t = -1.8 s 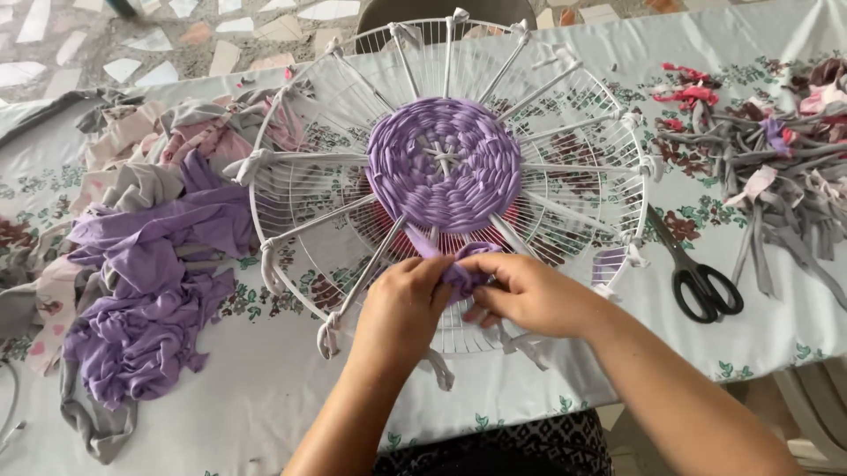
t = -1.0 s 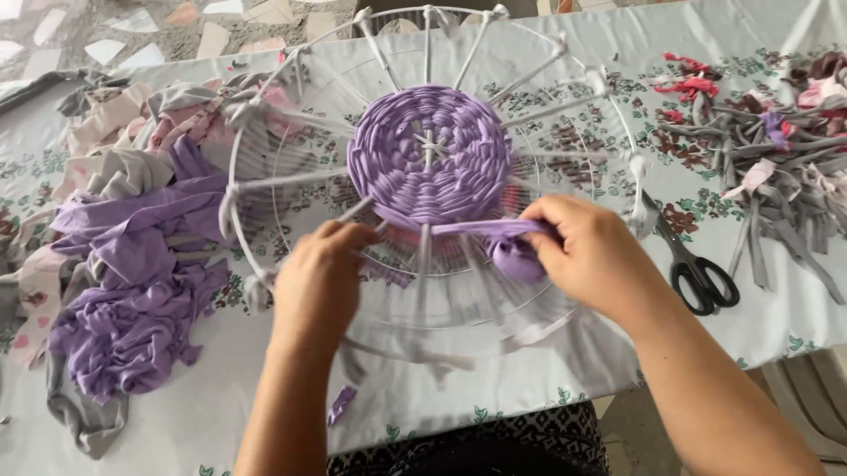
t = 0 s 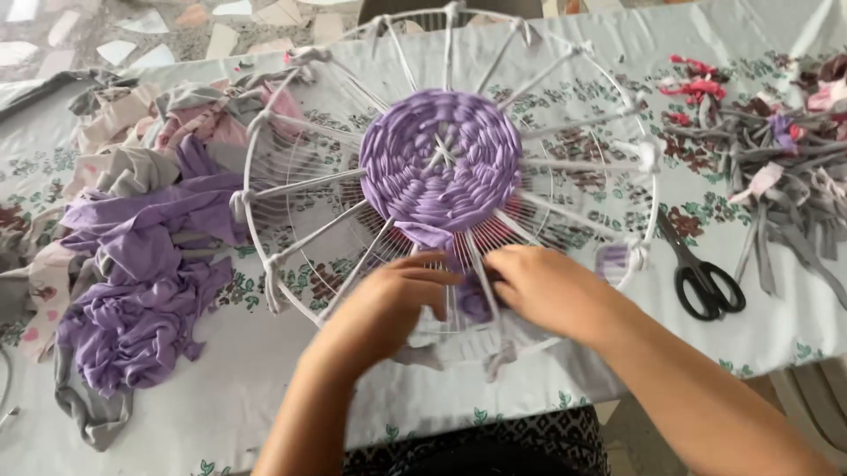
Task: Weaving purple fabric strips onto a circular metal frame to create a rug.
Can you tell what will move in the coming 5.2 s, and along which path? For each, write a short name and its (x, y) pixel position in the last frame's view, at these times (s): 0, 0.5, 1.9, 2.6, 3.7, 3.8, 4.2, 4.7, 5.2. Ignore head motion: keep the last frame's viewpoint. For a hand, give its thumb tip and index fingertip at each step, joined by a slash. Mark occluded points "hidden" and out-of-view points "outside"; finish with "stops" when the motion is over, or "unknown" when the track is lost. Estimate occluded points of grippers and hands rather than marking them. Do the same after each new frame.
round white wire frame with purple weaving: (443, 164) (434, 163) (434, 163) (434, 163) (422, 154) (421, 152) (421, 155) (439, 158) (422, 164)
short purple fabric strip: (466, 288) (577, 166) (425, 261) (528, 238) (558, 204) (546, 222) (488, 254) (479, 257) (504, 229)
left hand: (415, 295)/(440, 315) (442, 258)/(451, 207) (446, 315)/(465, 300) (498, 273)/(478, 180) (334, 259)/(362, 232) (336, 246)/(352, 213) (486, 278)/(488, 265) (434, 316)/(450, 251) (464, 261)/(462, 222)
right hand: (507, 286)/(492, 275) (631, 141)/(640, 138) (470, 299)/(473, 292) (549, 231)/(544, 217) (592, 211)/(575, 194) (577, 231)/(559, 215) (528, 219)/(516, 217) (508, 270)/(479, 253) (528, 240)/(509, 220)

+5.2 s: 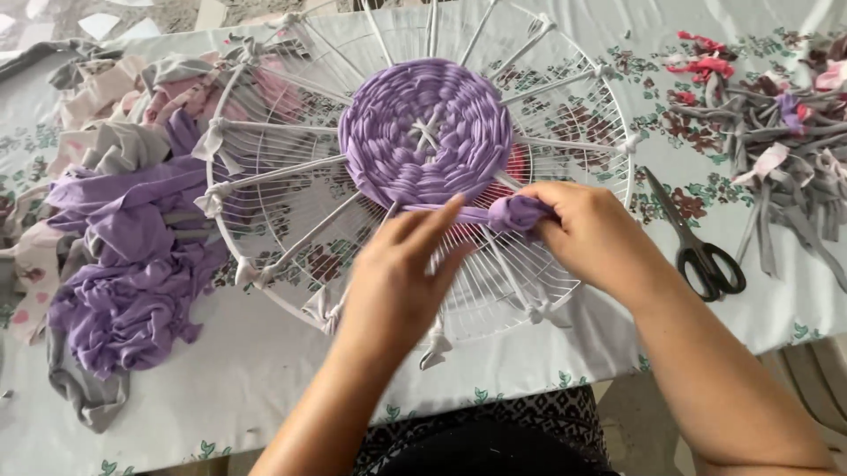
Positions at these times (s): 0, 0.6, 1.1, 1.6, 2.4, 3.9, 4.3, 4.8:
short purple fabric strip: (506, 214) (466, 260) (509, 246) (471, 201) (494, 214) (443, 256) (494, 215) (514, 212)
left hand: (465, 247)/(463, 207) (464, 273)/(469, 249) (344, 247)/(359, 205) (421, 225)/(421, 207) (508, 267)/(492, 238) (458, 309)/(449, 316) (430, 320)/(430, 294) (413, 261)/(432, 225)
right hand: (531, 226)/(511, 206) (475, 288)/(466, 263) (504, 258)/(494, 243) (524, 173)/(511, 179) (507, 196)/(482, 191) (451, 283)/(434, 246) (542, 169)/(532, 160) (556, 182)/(541, 158)

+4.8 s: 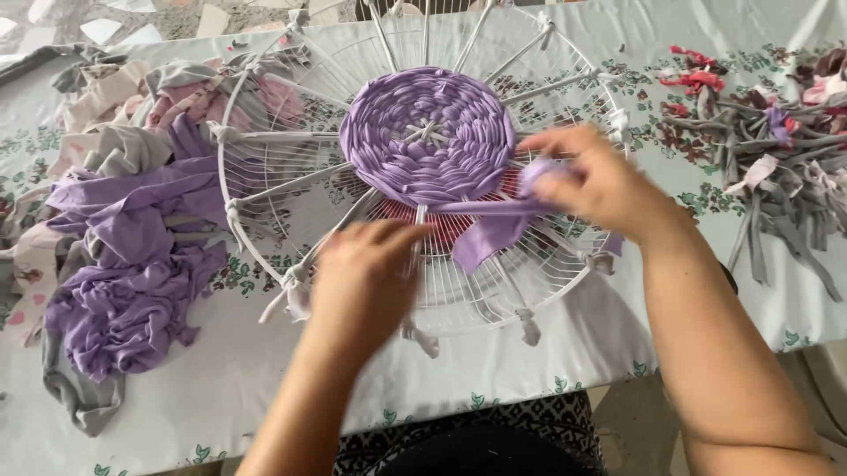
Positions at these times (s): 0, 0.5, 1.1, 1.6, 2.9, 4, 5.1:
short purple fabric strip: (510, 214) (492, 198) (472, 216) (474, 226) (459, 244) (485, 255) (455, 250)
left hand: (412, 261)/(430, 226) (427, 247)/(437, 210) (476, 251)/(473, 237) (465, 273)/(468, 257) (457, 276)/(457, 257) (476, 258)/(487, 239) (463, 284)/(478, 274)
right hand: (550, 185)/(536, 163) (550, 203)/(525, 183) (515, 208)/(501, 212) (502, 268)/(479, 226) (477, 288)/(457, 247) (485, 249)/(468, 247) (481, 290)/(462, 265)

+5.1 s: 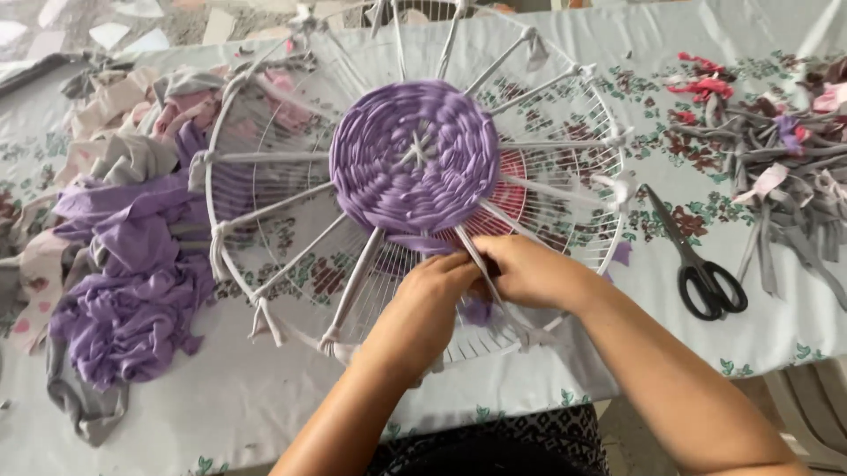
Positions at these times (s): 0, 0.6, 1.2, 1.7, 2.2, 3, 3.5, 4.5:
short purple fabric strip: (457, 258) (498, 239) (473, 281) (501, 233) (470, 224) (458, 255) (454, 240) (445, 199)
left hand: (464, 293)/(479, 282) (401, 234)/(408, 201) (461, 265)/(471, 264) (392, 274)/(408, 259) (471, 238)/(479, 224) (436, 251)/(451, 253) (452, 273)/(444, 265) (429, 240)/(425, 181)
right hand: (482, 298)/(464, 273) (503, 233)/(491, 231) (477, 255)/(473, 273) (543, 208)/(538, 208) (487, 205)/(481, 199) (489, 282)/(485, 280) (469, 279)/(452, 250) (478, 171)/(463, 157)

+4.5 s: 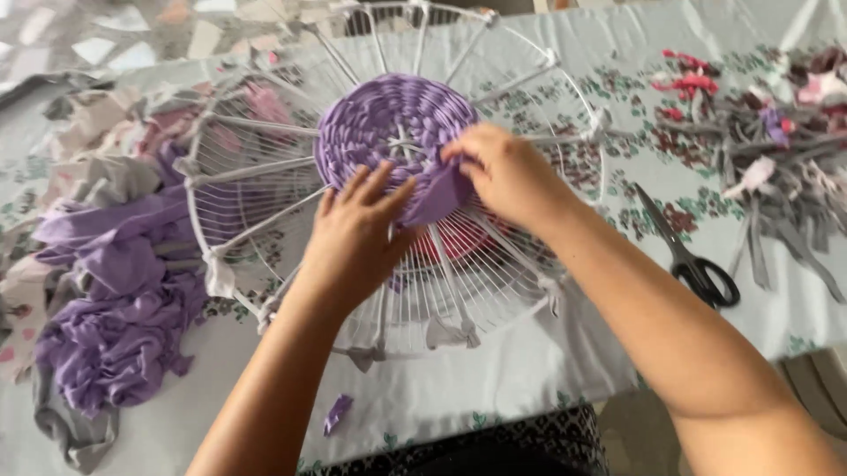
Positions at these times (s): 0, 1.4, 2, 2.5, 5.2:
round white wire frame with purple weaving: (398, 159) (396, 168) (413, 179) (386, 191) (386, 191)
short purple fabric strip: (437, 196) (399, 235) stops
long purple fabric loop: (116, 222) (116, 222) (116, 222) (148, 219) (620, 325)
light gray fabric strip: (116, 178) (116, 178) (116, 178) (116, 178) (431, 345)
left hand: (424, 239)/(419, 181) (258, 321)/(315, 281) (281, 244)/(304, 232) (99, 243)/(76, 238) (117, 269)/(96, 265)
right hand: (471, 171)/(456, 157) (515, 265)/(508, 250) (534, 265)/(532, 259) (503, 275)/(508, 243) (741, 383)/(717, 351)

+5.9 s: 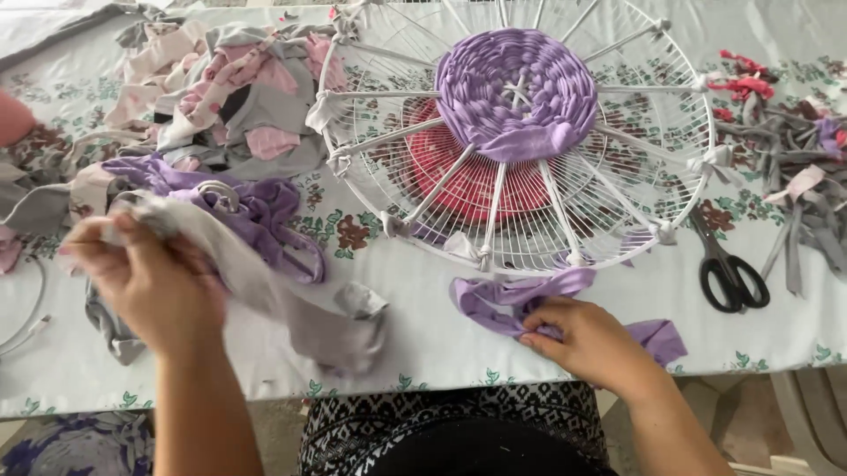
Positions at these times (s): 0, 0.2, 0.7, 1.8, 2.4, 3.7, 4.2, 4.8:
long purple fabric loop: (543, 307) (531, 310) (537, 319) (552, 332) (485, 248) (589, 230) (589, 252) (528, 269)
light gray fabric strip: (265, 284) (278, 269) (195, 84) (226, 100) stops
left hand: (118, 216)/(115, 226) (172, 186)/(161, 184) (204, 60)/(172, 26) (282, 354)/(278, 343) (438, 273)/(443, 259) (436, 294)/(448, 290) (300, 310)/(309, 238) (538, 380)/(540, 274)
right hand: (528, 342)/(529, 331) (500, 363)/(488, 357) (479, 362)/(460, 340) outside (582, 278)/(566, 223) outside/(818, 121) unknown

